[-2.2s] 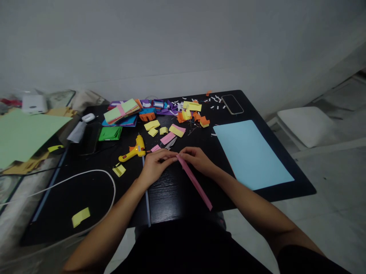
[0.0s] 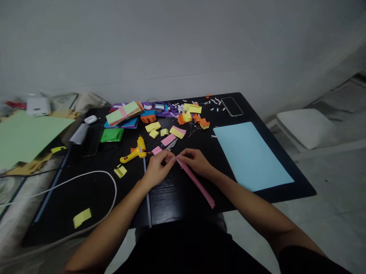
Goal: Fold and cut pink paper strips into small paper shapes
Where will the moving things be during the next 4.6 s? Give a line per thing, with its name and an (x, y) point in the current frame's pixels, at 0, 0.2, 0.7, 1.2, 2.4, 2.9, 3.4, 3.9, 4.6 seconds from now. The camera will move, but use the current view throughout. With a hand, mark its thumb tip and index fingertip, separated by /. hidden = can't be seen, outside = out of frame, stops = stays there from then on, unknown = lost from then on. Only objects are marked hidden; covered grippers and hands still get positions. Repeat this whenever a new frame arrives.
long pink paper strip: (196, 181) (193, 180) (193, 177) (188, 167) (191, 174) stops
left hand: (176, 158)/(175, 160) (174, 157)/(174, 160) (173, 155)/(172, 160) (168, 152)/(167, 156) (184, 176)/(188, 172) (188, 178)/(187, 178) (188, 178)/(186, 179) (187, 178)/(186, 179) (187, 181)/(190, 179)
right hand: (177, 157)/(178, 159) (177, 157)/(176, 161) (176, 159)/(176, 164) (176, 163)/(178, 168) (199, 174)/(194, 175) (200, 176)/(197, 180) stops

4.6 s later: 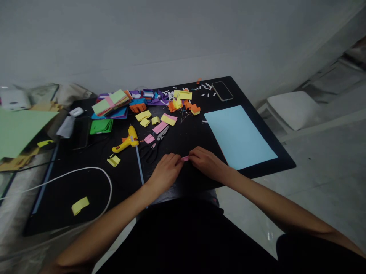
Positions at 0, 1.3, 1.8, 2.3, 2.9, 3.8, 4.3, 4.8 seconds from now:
left hand: (180, 165)/(183, 163) (184, 175)/(183, 163) (186, 174)/(184, 159) (187, 175)/(184, 161) (183, 176)/(179, 161) (182, 178)/(178, 162) (184, 177)/(181, 160) (185, 177)/(181, 160)
right hand: (193, 159)/(190, 162) (193, 167)/(191, 157) (200, 164)/(199, 155) (193, 167)/(193, 153) (194, 167)/(194, 153) (189, 169)/(185, 158) (193, 169)/(195, 155) (201, 165)/(201, 153)

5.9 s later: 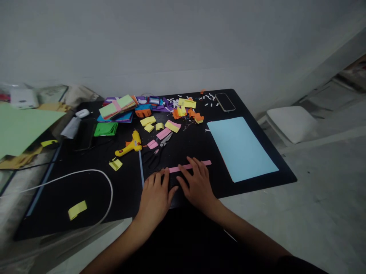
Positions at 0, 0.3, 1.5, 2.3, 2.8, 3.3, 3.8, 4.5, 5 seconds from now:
long pink paper strip: (185, 167) (181, 168) (190, 158) (178, 151) (185, 141) (179, 148) (175, 152) stops
left hand: (175, 185)/(170, 168) (176, 185)/(169, 169) (182, 162)/(184, 163) (179, 151)/(176, 155) (175, 151)/(172, 154) (177, 154)/(178, 149) (177, 153)/(176, 150) stops
right hand: (182, 176)/(180, 165) (193, 174)/(190, 164) (200, 150)/(200, 147) (181, 140)/(183, 134) (193, 127)/(195, 126) (179, 143)/(180, 139) (177, 146)/(174, 139) (177, 146)/(178, 141) (175, 148)/(175, 147)

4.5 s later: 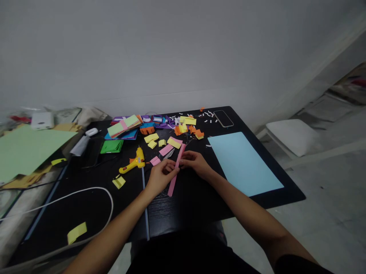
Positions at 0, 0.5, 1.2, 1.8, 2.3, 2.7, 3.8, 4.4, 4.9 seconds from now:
long pink paper strip: (177, 168) (178, 171) (181, 169) (184, 161) (180, 159) (180, 162) (181, 174) stops
left hand: (179, 169)/(176, 166) (181, 170)/(176, 167) (178, 174)/(182, 169) (181, 172)/(181, 175) (176, 163)/(175, 171) (176, 166)/(175, 168) (174, 165)/(175, 162) (175, 166)/(176, 162) (173, 164)/(175, 159)
right hand: (179, 162)/(180, 157) (178, 165)/(177, 163) (180, 160)/(180, 158) (183, 156)/(183, 155) (188, 149)/(184, 155) (182, 157)/(182, 157) (177, 164)/(177, 160) stops

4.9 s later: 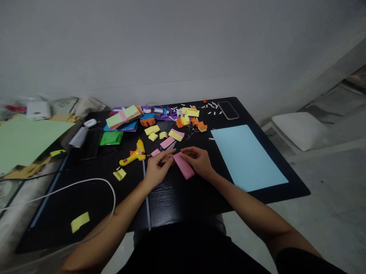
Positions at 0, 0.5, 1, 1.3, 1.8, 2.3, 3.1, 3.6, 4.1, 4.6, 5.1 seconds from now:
long pink paper strip: (184, 165) (184, 166) (184, 166) (185, 166) (186, 165) (186, 165) (183, 167) (177, 160) (170, 155) stops
left hand: (174, 158)/(177, 152) (177, 158)/(177, 155) (177, 160)/(178, 155) (177, 160)/(177, 156) (177, 160)/(177, 156) (176, 160)/(178, 156) (176, 158)/(177, 156) (169, 153)/(168, 156) (160, 147)/(160, 150) stops
right hand: (180, 156)/(180, 151) (180, 156)/(179, 151) (179, 157)/(179, 152) (179, 158)/(179, 153) (179, 158)/(179, 152) (179, 158)/(179, 152) (177, 160)/(179, 154) (176, 162)/(180, 154) (177, 161)/(179, 158) (181, 155)/(187, 149) (175, 163)/(181, 150)

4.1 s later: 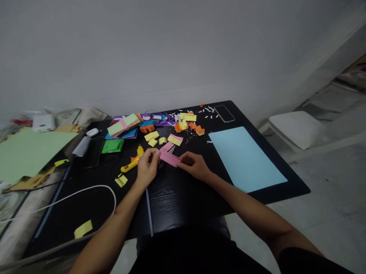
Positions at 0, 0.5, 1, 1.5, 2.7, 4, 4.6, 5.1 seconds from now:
right hand: (177, 165)/(179, 162) (180, 159)/(186, 153) (176, 167)/(180, 154) (179, 162)/(180, 161) (180, 158)/(186, 168) (180, 160)/(186, 171) (180, 156)/(187, 168) (179, 158)/(184, 167)

